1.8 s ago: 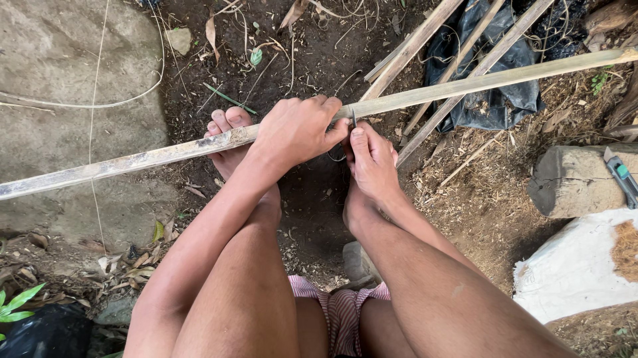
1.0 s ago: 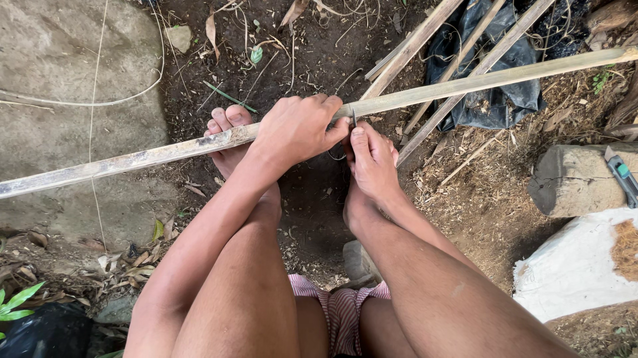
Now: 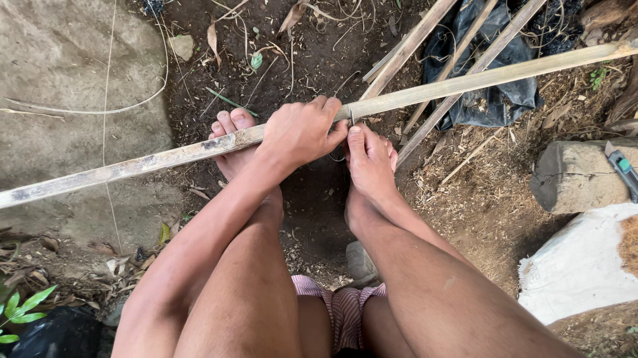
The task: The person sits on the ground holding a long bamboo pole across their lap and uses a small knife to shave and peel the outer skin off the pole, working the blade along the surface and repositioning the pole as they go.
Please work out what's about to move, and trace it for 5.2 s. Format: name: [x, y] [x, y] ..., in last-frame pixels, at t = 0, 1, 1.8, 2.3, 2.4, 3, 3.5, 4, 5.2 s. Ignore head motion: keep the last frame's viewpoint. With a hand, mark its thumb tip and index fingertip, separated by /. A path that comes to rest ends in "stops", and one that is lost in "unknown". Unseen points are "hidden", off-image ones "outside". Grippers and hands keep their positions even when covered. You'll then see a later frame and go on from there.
long pale bamboo strip: [340, 112] [344, 108] [339, 95] [335, 99] stops
small black-handled knife: [352, 123] [353, 113] [350, 109] [355, 113] [355, 113] [349, 110] stops
left hand: [345, 122]/[328, 114] [347, 113]/[329, 115] [347, 99]/[334, 103] [340, 114]/[327, 108] [338, 113]/[329, 108] [337, 107]/[327, 106] stops
right hand: [352, 126]/[347, 145] [357, 119]/[347, 126] [353, 111]/[338, 107] [357, 119]/[346, 116] [357, 118]/[351, 115] [348, 114]/[352, 116] stops

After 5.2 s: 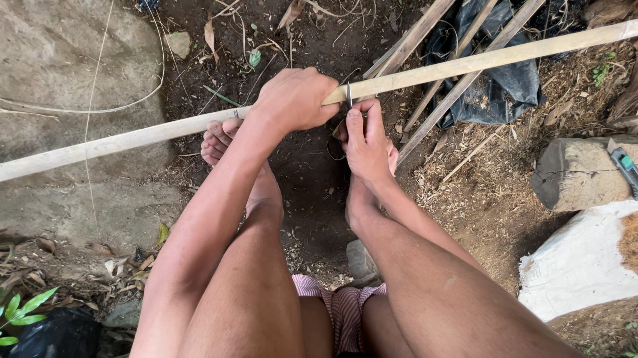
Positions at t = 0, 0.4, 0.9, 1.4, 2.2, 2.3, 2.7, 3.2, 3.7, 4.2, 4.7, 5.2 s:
small black-handled knife: [350, 105] [350, 102] [349, 95] [348, 88] [345, 92] [344, 93] [347, 103] [344, 81] [350, 115] [362, 123] [351, 129] [345, 116]
left hand: [340, 103]/[330, 102] [340, 100]/[330, 93] [348, 92]/[331, 86] [348, 92]/[330, 81] [344, 88]/[328, 87] [344, 88]/[328, 88] [345, 87]/[331, 89] [348, 87]/[330, 85] [346, 89]/[333, 87] [342, 99]/[327, 93] [343, 120]/[327, 122] [344, 124]/[329, 127]
right hand: [352, 107]/[351, 114] [350, 106]/[351, 114] [349, 98]/[351, 110] [351, 92]/[351, 106] [341, 86]/[346, 94] [342, 89]/[348, 98] [346, 103]/[353, 112] [343, 77]/[346, 85] [350, 113]/[354, 113] [357, 127]/[359, 124] [354, 126]/[347, 124] [346, 118]/[341, 119]

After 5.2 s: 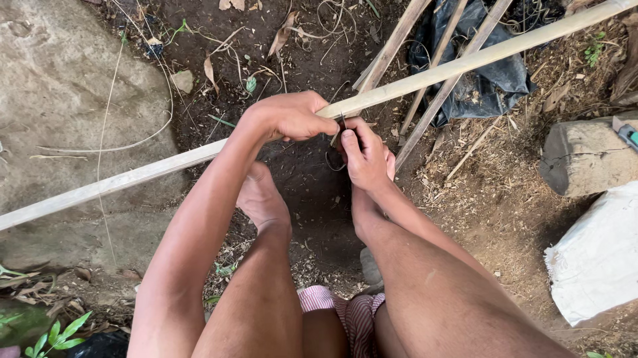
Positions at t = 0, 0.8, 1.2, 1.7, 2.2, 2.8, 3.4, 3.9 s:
small black-handled knife: [342, 126] [345, 125] [346, 123] [354, 137] [354, 139] [351, 136] [349, 114] [345, 113]
left hand: [340, 133]/[327, 138] [339, 115]/[327, 123] [335, 115]/[323, 118] [353, 119]/[320, 119] [353, 123]/[324, 129] [350, 114]/[321, 109] [357, 125]/[324, 116] [354, 122]/[320, 117]

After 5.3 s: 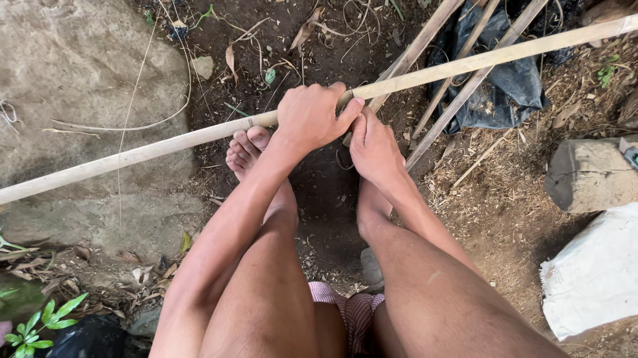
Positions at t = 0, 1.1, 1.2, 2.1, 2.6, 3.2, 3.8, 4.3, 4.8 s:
small black-handled knife: [360, 111] [355, 113] [357, 117] [360, 114] [351, 115] [352, 120] [355, 131] [353, 124] [347, 107]
left hand: [366, 95]/[338, 101] [347, 99]/[335, 90] [347, 97]/[335, 92] [346, 101]/[332, 98] [347, 84]/[332, 86] stops
right hand: [358, 112]/[354, 113] [356, 118]/[357, 131] [356, 121]/[357, 133] [356, 124]/[353, 111] [346, 130]/[357, 97] [348, 129]/[353, 95] [351, 139]/[357, 104] [350, 136]/[355, 103] [345, 124]/[349, 87]

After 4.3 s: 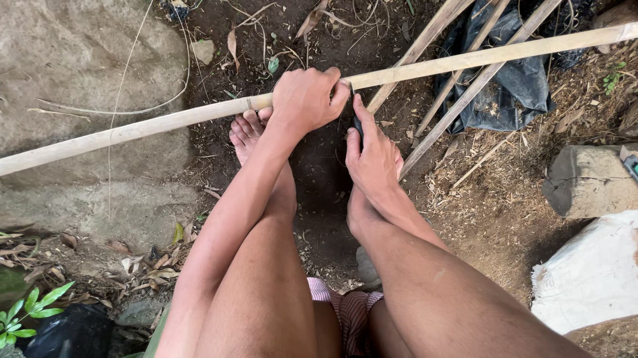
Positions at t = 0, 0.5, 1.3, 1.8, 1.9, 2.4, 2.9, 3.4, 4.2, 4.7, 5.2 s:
small black-handled knife: [356, 119] [350, 101] [350, 103] [350, 89] [347, 95] [358, 143] [362, 115] [354, 104] [370, 118] [352, 103] [353, 124]
left hand: [351, 75]/[337, 80] [352, 74]/[334, 80] [354, 78]/[335, 79] [357, 74]/[336, 78] [356, 75]/[335, 79] [347, 75]/[333, 83] [343, 82]/[328, 84] [348, 87]/[328, 92] [343, 77]/[333, 89] [341, 85]/[327, 93] [354, 85]/[338, 97]
right hand: [352, 131]/[359, 97] [348, 118]/[354, 80] [353, 116]/[354, 80] [346, 93]/[349, 57] [348, 107]/[351, 69] [358, 151]/[357, 122] [349, 109]/[350, 116] [354, 89]/[342, 110] [370, 122]/[359, 108] [349, 101]/[341, 112] [348, 101]/[334, 107]

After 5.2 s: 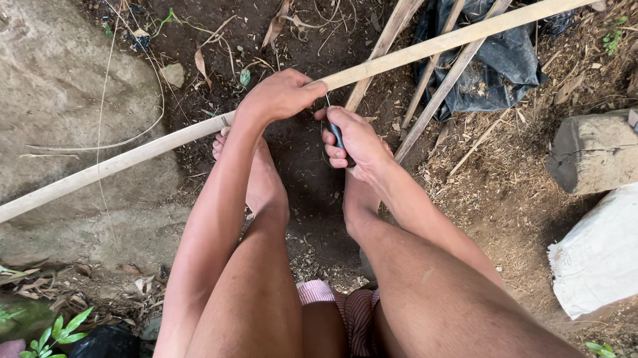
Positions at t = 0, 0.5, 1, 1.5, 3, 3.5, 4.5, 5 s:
long pale bamboo strip: [321, 86] [317, 86] [314, 88] [315, 88] [316, 87] [315, 91] [315, 75] [313, 74]
small black-handled knife: [333, 125] [330, 117] [330, 112] [330, 111] [327, 107] [328, 126] [340, 100] [329, 109]
left hand: [329, 85]/[317, 98] [339, 93]/[321, 96] [334, 103]/[316, 104] [331, 98]/[316, 104] [329, 89]/[313, 99] [322, 96]/[313, 79] [316, 80]/[307, 74] [332, 79]/[304, 76]
right hand: [324, 103]/[312, 111] [325, 108]/[314, 116] [326, 104]/[313, 112] [328, 107]/[315, 114] [323, 97]/[313, 109] [328, 127]/[320, 136] [340, 107]/[327, 111] [330, 87]/[322, 94]

